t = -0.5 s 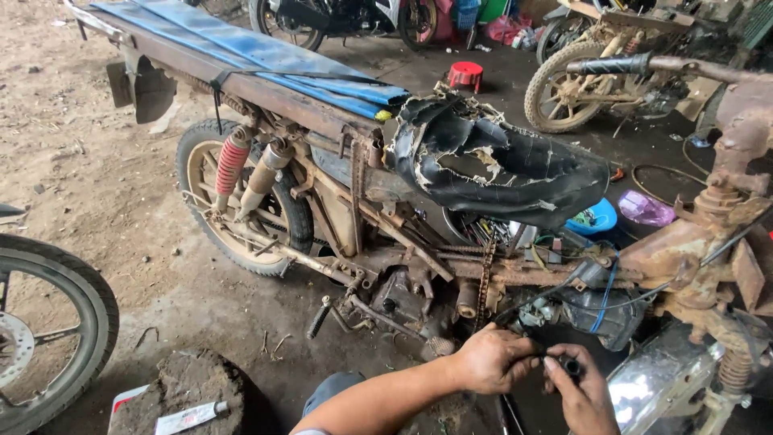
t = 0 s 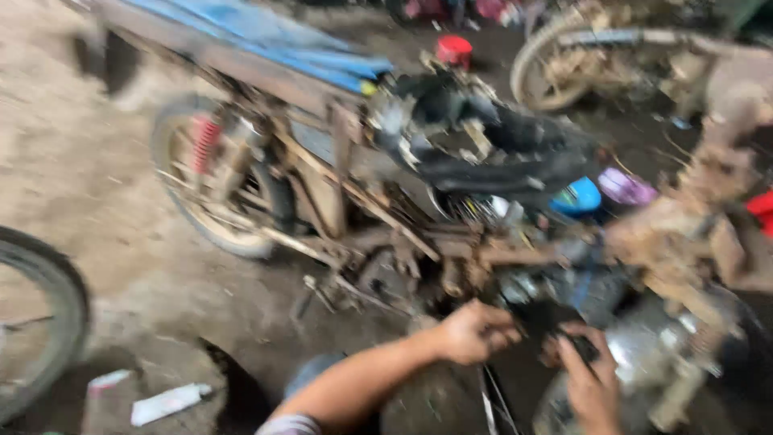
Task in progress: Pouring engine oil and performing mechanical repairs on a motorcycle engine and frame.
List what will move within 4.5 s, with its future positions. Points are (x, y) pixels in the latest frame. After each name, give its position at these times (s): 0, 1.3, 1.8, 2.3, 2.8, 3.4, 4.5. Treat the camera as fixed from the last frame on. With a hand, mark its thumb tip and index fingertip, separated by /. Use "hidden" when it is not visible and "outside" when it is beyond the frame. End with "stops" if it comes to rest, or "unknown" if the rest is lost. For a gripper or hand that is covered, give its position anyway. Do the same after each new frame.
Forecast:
black spark plug cap: (581, 347) (549, 341) (557, 339) (555, 340) (549, 339) (544, 357) (546, 349)
right hand: (565, 341)/(566, 330) (540, 337)/(540, 316) (555, 342)/(545, 305) (544, 339)/(548, 306) (536, 337)/(540, 315) (533, 340)/(534, 335) (538, 336)/(538, 336)

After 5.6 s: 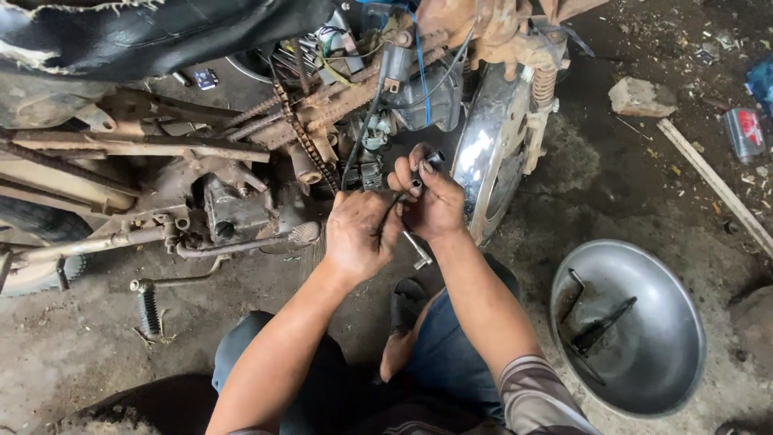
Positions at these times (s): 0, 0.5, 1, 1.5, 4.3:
black spark plug cap: (428, 166) (413, 171) (416, 192) hidden (566, 332)
black ignition cable: (359, 140) (355, 146) (338, 190) hidden (366, 164)
left hand: (398, 208)/(392, 214) (388, 205)/(384, 203) (367, 237)/(347, 226) (554, 295)/(550, 290) (459, 293)/(460, 285)
right hand: (422, 164)/(419, 166) (408, 170)/(405, 171) (403, 199)/(396, 196) (596, 312)/(578, 289) (555, 334)/(564, 330)

